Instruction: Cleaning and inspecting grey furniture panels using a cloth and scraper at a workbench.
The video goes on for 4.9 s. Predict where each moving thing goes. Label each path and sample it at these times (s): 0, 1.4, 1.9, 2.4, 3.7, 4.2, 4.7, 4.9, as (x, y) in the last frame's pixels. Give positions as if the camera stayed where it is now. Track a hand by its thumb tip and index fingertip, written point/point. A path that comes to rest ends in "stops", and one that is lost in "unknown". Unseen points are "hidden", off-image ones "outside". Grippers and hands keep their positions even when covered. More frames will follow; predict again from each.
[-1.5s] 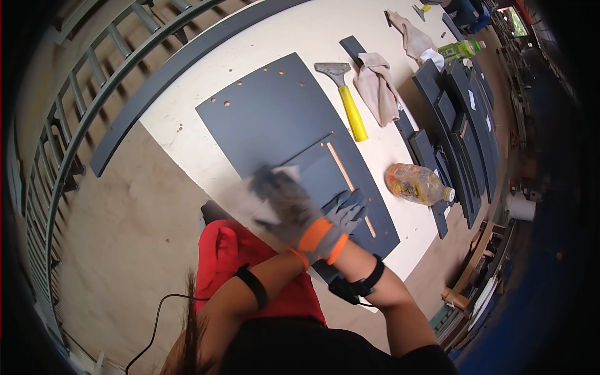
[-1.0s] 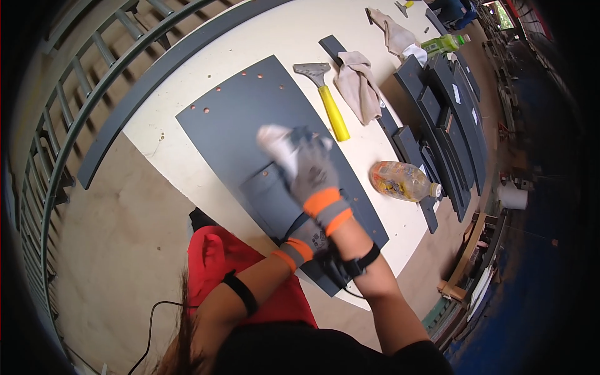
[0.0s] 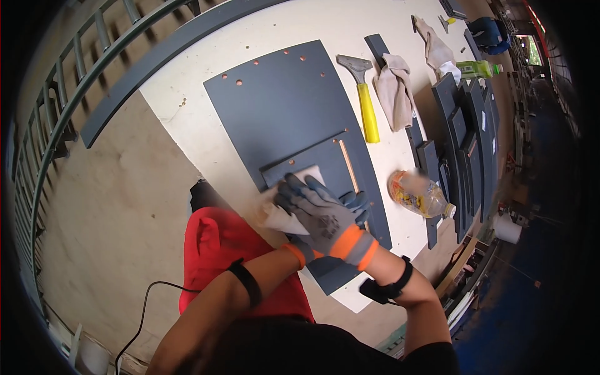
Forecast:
white wiping cloth: (286, 204) (251, 167) (266, 177) (295, 219) (351, 243) (275, 279) (275, 297) (299, 313)
small grey grooved panel: (317, 192) (317, 192) (317, 192) (317, 192) (317, 192) (317, 192) (317, 204) (358, 196)
right hand: (290, 222)/(276, 193) (238, 171)/(269, 155) (253, 195)/(279, 187) (286, 225)/(303, 224) (335, 245)/(361, 251) (280, 284)/(282, 279) (284, 310)/(284, 291) (308, 333)/(311, 307)

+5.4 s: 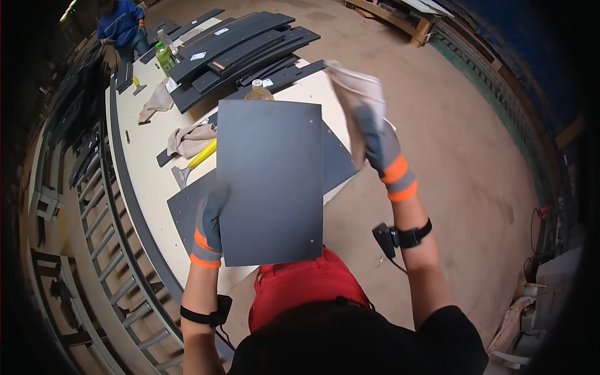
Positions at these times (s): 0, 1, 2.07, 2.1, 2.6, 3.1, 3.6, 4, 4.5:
white wiping cloth: (356, 101) (299, 203) (208, 266) (210, 258) (291, 175) (298, 164) (296, 171) (287, 240) (329, 87)
small grey grooved panel: (270, 182) (171, 175) (160, 180) (160, 181) (153, 195) (186, 186) (210, 193) (168, 153) (219, 62)
left hand: (219, 192)/(237, 193) (136, 230)/(145, 216) (134, 239)/(124, 217) (139, 240)/(125, 222) (144, 260)/(117, 249) (207, 251)/(192, 236) (235, 237)/(230, 230) (178, 191)/(181, 179) (236, 50)/(220, 50)
right hand: (355, 120)/(347, 113) (319, 189)/(289, 186) (232, 267)/(205, 239) (236, 255)/(214, 225) (315, 164)/(287, 154) (331, 155)/(292, 138) (283, 188)/(274, 162) (295, 230)/(274, 218) (345, 76)/(322, 83)

